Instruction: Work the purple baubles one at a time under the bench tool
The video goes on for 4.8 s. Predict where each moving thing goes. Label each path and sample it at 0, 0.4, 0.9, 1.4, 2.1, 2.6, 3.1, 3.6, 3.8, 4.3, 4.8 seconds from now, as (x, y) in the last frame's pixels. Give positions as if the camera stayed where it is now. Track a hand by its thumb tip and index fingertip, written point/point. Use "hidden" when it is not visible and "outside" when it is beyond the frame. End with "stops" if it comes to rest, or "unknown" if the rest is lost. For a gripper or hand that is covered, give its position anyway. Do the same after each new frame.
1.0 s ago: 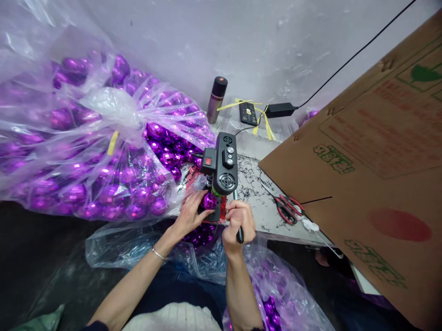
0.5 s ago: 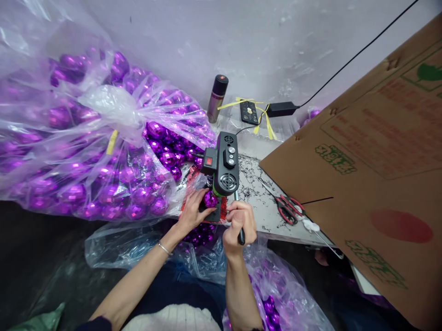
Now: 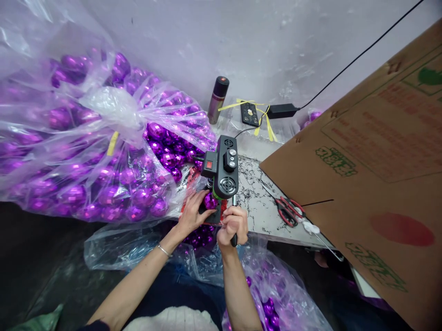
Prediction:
shiny purple bauble: hidden hidden hidden hidden hidden (186, 190) (206, 200) (208, 200) (206, 200) (203, 199) (200, 196)
black-handled drill press lever: (234, 238) (233, 238) (232, 237) (246, 234) (237, 237) (241, 237) (247, 235) stops
left hand: (214, 209)/(209, 192) (214, 208)/(209, 191) (214, 209)/(209, 191) (211, 212)/(208, 195) (182, 177)/(187, 174) (192, 192)/(189, 177) (209, 207)/(207, 191) (211, 208)/(209, 190) (211, 208)/(209, 192) (206, 203)/(204, 189) (205, 199)/(203, 189)
right hand: (232, 221)/(220, 223) (233, 222)/(220, 224) (233, 222)/(220, 224) (239, 212)/(227, 221) (236, 216)/(223, 224) (238, 214)/(225, 223) (243, 209)/(229, 221) (241, 211)/(228, 221) stops

